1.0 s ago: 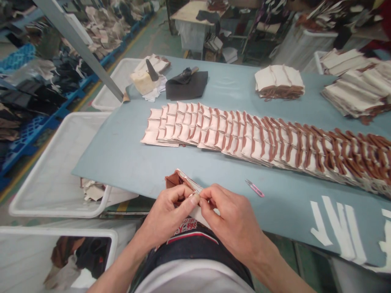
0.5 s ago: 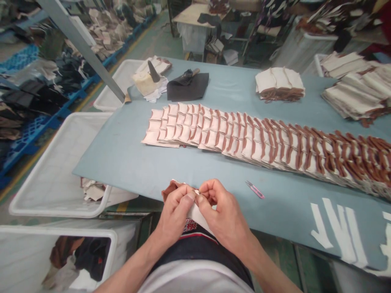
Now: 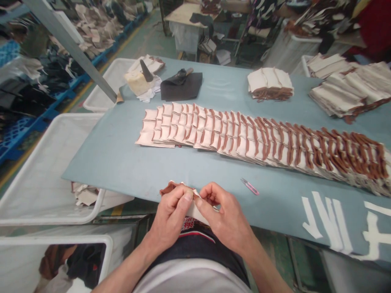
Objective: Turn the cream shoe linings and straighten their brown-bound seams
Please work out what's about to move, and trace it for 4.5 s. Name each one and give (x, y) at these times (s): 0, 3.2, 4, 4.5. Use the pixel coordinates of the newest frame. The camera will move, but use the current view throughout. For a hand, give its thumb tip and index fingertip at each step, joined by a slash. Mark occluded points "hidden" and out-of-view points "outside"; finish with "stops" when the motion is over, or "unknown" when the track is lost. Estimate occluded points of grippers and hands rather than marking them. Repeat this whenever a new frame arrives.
cream shoe lining with brown interior: (191, 205) hidden (220, 206) (216, 208)
white fabric strip: (310, 218) (311, 177) (225, 169) (218, 179)
right hand: (195, 197)/(201, 205) (324, 179)/(288, 187) (233, 180)/(231, 185) (215, 186)/(217, 181)

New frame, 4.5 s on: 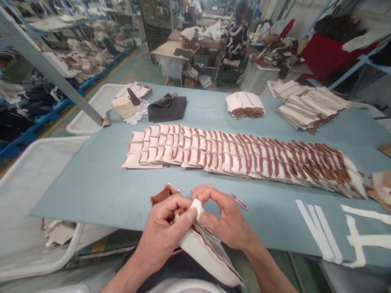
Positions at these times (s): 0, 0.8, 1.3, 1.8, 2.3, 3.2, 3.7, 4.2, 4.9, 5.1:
cream shoe lining with brown interior: (197, 240) (172, 230) (176, 215) (175, 205) (167, 219) (163, 222) (163, 220) (165, 219) (165, 213) (168, 214)
white fabric strip: (197, 208) (181, 212) (199, 215) (185, 223) (179, 223) (178, 224) (177, 221) (179, 219) (180, 212) (179, 218)
left hand: (196, 208)/(193, 218) (169, 212)/(166, 222) (168, 215)/(173, 227) (165, 212)/(171, 222) (168, 213)/(176, 231) (167, 211)/(155, 233) (167, 207)/(157, 230) (171, 203)/(160, 224) (174, 209)/(174, 218) (173, 212)/(172, 221)
right hand: (194, 216)/(198, 209) (178, 210)/(182, 224) (202, 210)/(202, 225) (182, 217)/(182, 228) (181, 215)/(182, 227) (176, 213)/(181, 222) (174, 211)/(178, 220) (175, 206)/(180, 216) (177, 204)/(181, 212) (174, 206)/(181, 214)

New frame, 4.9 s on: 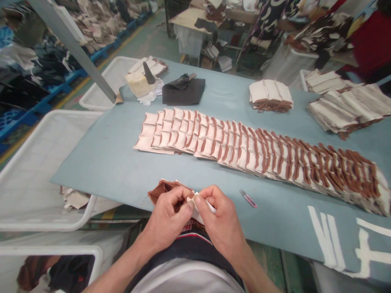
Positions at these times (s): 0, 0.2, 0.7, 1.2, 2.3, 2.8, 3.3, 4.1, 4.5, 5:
cream shoe lining with brown interior: (183, 203) (186, 205) (189, 216) (190, 223) (213, 265) (221, 273) (213, 258) (209, 254) (206, 245) (210, 249)
white fabric strip: (199, 205) (198, 211) (205, 235) (207, 246) (204, 275) (208, 267) (204, 259) (205, 261) (208, 264) (202, 263)
left hand: (194, 202)/(192, 210) (192, 204)/(191, 212) (188, 207)/(185, 217) (192, 218)/(184, 219) (203, 235)/(202, 237) (201, 226)/(201, 233) (195, 225)/(197, 226) (191, 229)/(199, 227) (203, 226)/(185, 239) (198, 230)/(187, 225)
right hand: (196, 196)/(198, 204) (194, 199)/(199, 207) (191, 205)/(199, 210) (197, 215)/(203, 217) (206, 226)/(223, 231) (212, 224)/(219, 234) (211, 223)/(215, 231) (214, 229)/(213, 232) (221, 231)/(220, 246) (214, 231)/(214, 244)

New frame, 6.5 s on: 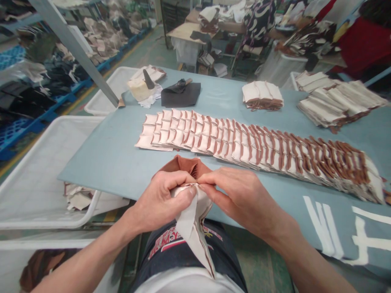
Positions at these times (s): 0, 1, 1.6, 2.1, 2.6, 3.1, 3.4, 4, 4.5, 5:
cream shoe lining with brown interior: (194, 212) (191, 223) (194, 230) (190, 231) (190, 228) (192, 227) (194, 228) (193, 229) (191, 226) (189, 227)
white fabric strip: (186, 216) (186, 230) (187, 238) (186, 238) (187, 235) (190, 238) (191, 239) (189, 242) (184, 246) (179, 247)
left hand: (193, 190)/(192, 202) (193, 201)/(186, 214) (200, 214)/(191, 225) (192, 208)/(188, 220) (195, 205)/(188, 217) (196, 210)/(193, 225) (197, 210)/(195, 225) (198, 213)/(185, 227) (189, 228)/(186, 230) (196, 211)/(175, 228)
right hand: (200, 183)/(201, 191) (211, 195)/(206, 204) (208, 206)/(205, 211) (207, 201)/(210, 215) (209, 197)/(206, 208) (208, 204)/(204, 207) (210, 203)/(204, 208) (208, 207)/(204, 217) (207, 220)/(203, 230) (205, 233)/(199, 232)

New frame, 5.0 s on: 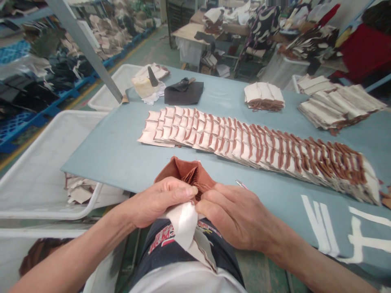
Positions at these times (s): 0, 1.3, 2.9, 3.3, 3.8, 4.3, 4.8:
cream shoe lining with brown interior: (192, 208) (196, 202) (195, 169) (203, 170) (208, 160) (211, 174) (198, 177)
white fabric strip: (184, 225) (190, 222) hidden (189, 180) hidden hidden hidden
right hand: (208, 211)/(202, 214) (203, 194)/(207, 210) (231, 189)/(237, 208) (222, 172)/(226, 174) (222, 149)/(221, 155) (217, 155)/(224, 160) (206, 165)/(214, 162)

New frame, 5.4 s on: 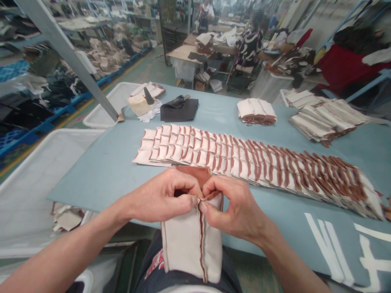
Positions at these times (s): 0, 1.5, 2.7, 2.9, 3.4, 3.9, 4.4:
cream shoe lining with brown interior: (192, 228) (184, 218) (190, 210) (190, 209) (187, 207) (191, 209) (193, 218)
left hand: (196, 204)/(190, 216) (183, 195)/(187, 202) (184, 190)/(190, 196) (185, 189)/(191, 194) (190, 189)/(186, 196) (203, 198)/(182, 201) (191, 221)/(174, 220)
right hand: (204, 201)/(209, 203) (197, 198)/(200, 202) (197, 190)/(201, 196) (198, 195)/(201, 196) (200, 192)/(196, 198) (204, 195)/(204, 208) (200, 209)/(202, 220)

